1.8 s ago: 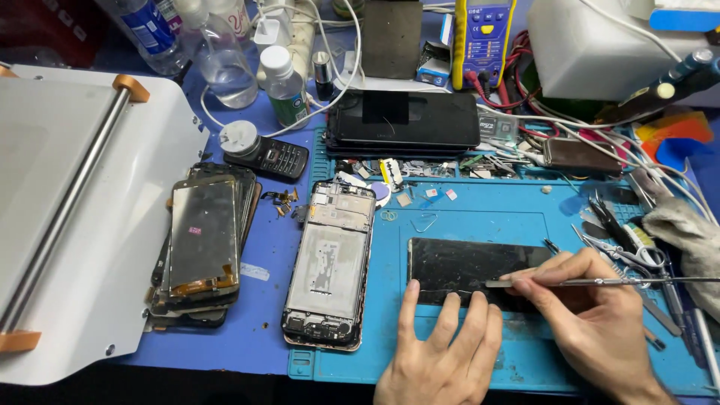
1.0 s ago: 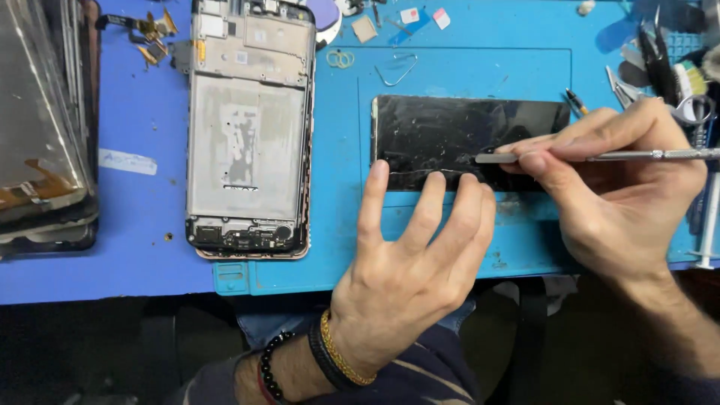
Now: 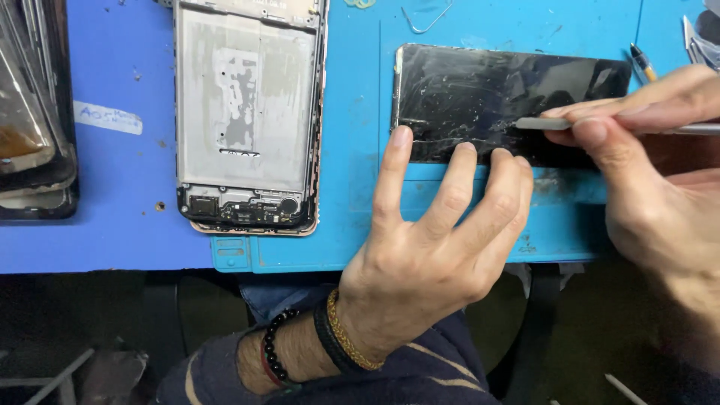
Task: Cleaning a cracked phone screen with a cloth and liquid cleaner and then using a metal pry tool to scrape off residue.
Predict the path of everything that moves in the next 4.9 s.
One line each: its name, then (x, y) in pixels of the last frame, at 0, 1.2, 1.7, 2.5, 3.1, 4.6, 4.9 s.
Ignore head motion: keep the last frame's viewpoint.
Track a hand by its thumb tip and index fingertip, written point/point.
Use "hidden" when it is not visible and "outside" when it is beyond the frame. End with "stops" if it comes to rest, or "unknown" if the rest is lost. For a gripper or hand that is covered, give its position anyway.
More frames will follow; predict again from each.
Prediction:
metal pry tool with flat blade: (681, 129) (682, 130) (671, 139) (649, 134) (650, 146) (650, 137) (655, 140)
right hand: (593, 124)/(626, 123) (589, 119)/(618, 120) (580, 128)/(614, 128) (565, 129)/(602, 134) (559, 132)/(590, 139) (559, 120)/(597, 130) (561, 123)/(597, 131)

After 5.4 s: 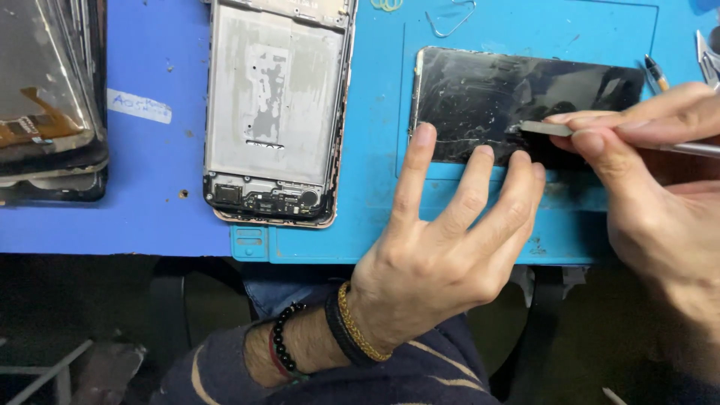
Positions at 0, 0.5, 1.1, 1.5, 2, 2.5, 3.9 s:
metal pry tool with flat blade: (684, 147) (679, 146) (662, 143) (663, 147) (654, 144) stops
right hand: (586, 131)/(622, 135) (582, 131)/(621, 136) (573, 131)/(614, 135) (576, 133)/(617, 135) (569, 131)/(607, 139) (565, 133)/(610, 137) (568, 135)/(605, 147)

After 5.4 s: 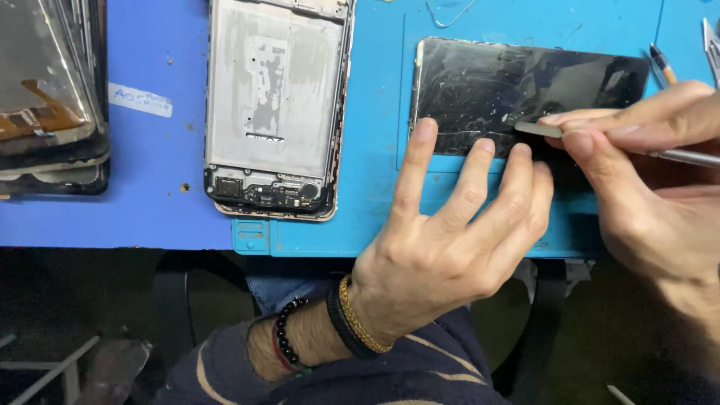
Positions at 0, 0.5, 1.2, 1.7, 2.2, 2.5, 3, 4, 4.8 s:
metal pry tool with flat blade: (678, 155) (681, 147) (663, 140) (677, 139) (691, 139) (679, 142) (694, 139) (651, 149) (649, 148)
right hand: (573, 126)/(620, 134) (580, 124)/(616, 132) (576, 121)/(609, 127) (580, 117)/(616, 128) (589, 123)/(623, 127) (582, 125)/(616, 130) (589, 122)/(616, 129) (560, 130)/(602, 137) (549, 124)/(584, 131)

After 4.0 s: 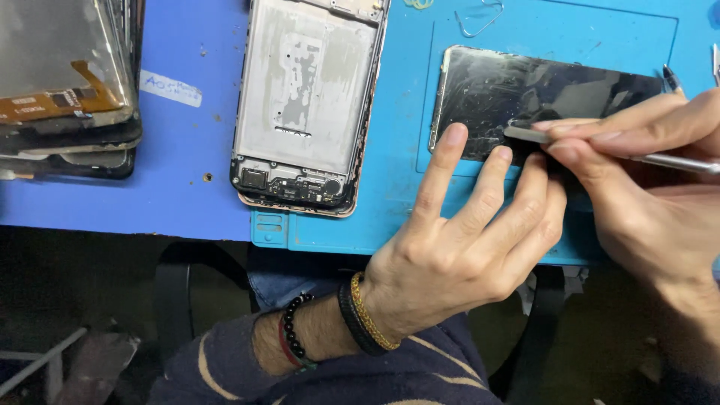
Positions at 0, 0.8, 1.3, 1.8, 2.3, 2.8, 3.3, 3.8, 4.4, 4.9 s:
metal pry tool with flat blade: (664, 160) (662, 158) (660, 159) (657, 159) (654, 158) (660, 158) (648, 162) (650, 164) (642, 159) (643, 157)
left hand: (529, 219)/(534, 183) (526, 218)/(528, 182) (521, 212)/(536, 178) (521, 213)/(524, 190) (520, 215)/(515, 200) (520, 216)/(514, 201) (522, 220)/(532, 196) (524, 218)/(526, 197) stops
right hand: (575, 138)/(616, 147) (565, 133)/(598, 140) (568, 132)/(596, 147) (564, 132)/(603, 144) (564, 138)/(606, 142) (566, 136)/(610, 143) (556, 141)/(590, 144) (556, 131)/(592, 145) (555, 136)/(590, 144) (555, 129)/(587, 141)

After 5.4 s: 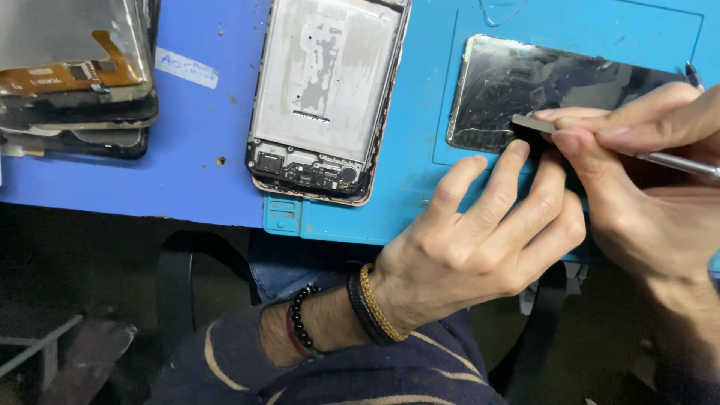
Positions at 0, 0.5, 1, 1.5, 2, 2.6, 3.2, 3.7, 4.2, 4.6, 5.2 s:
metal pry tool with flat blade: (669, 161) (675, 161) (681, 149) (690, 144) (680, 147) (688, 153) (673, 160) (673, 161) (671, 168) (688, 161) (689, 139)
right hand: (577, 130)/(612, 150) (584, 130)/(611, 147) (620, 134)/(653, 119) (606, 140)/(633, 133) (590, 134)/(622, 134) (587, 128)/(626, 137) (580, 136)/(629, 141) (578, 139)/(628, 145) (573, 136)/(625, 144) (595, 126)/(630, 144) (606, 136)/(644, 130)

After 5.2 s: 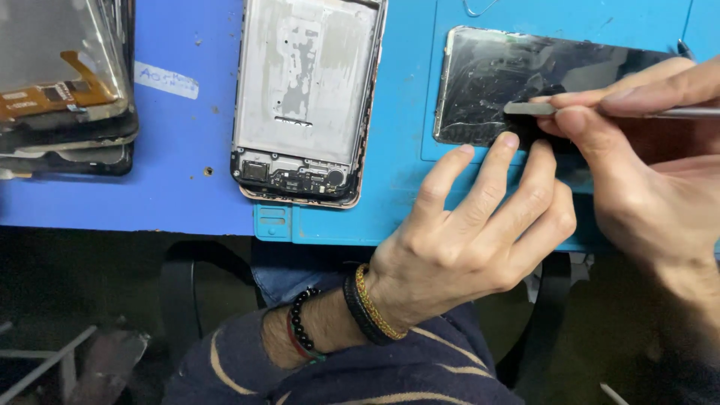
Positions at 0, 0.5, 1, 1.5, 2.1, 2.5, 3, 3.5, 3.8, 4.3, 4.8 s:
metal pry tool with flat blade: (673, 113) (664, 114) (669, 113) (667, 112) (657, 119) (646, 131) (658, 123) (635, 144) (634, 143) (632, 140) (650, 132)
right hand: (588, 116)/(626, 107) (577, 115)/(610, 113) (578, 116)/(619, 114) (576, 115)/(617, 105) (569, 117)/(608, 115) (555, 118)/(593, 123) (566, 110)/(601, 114) (548, 121)/(587, 127) (547, 120)/(586, 123) (541, 121)/(588, 127) (552, 125)/(589, 125)

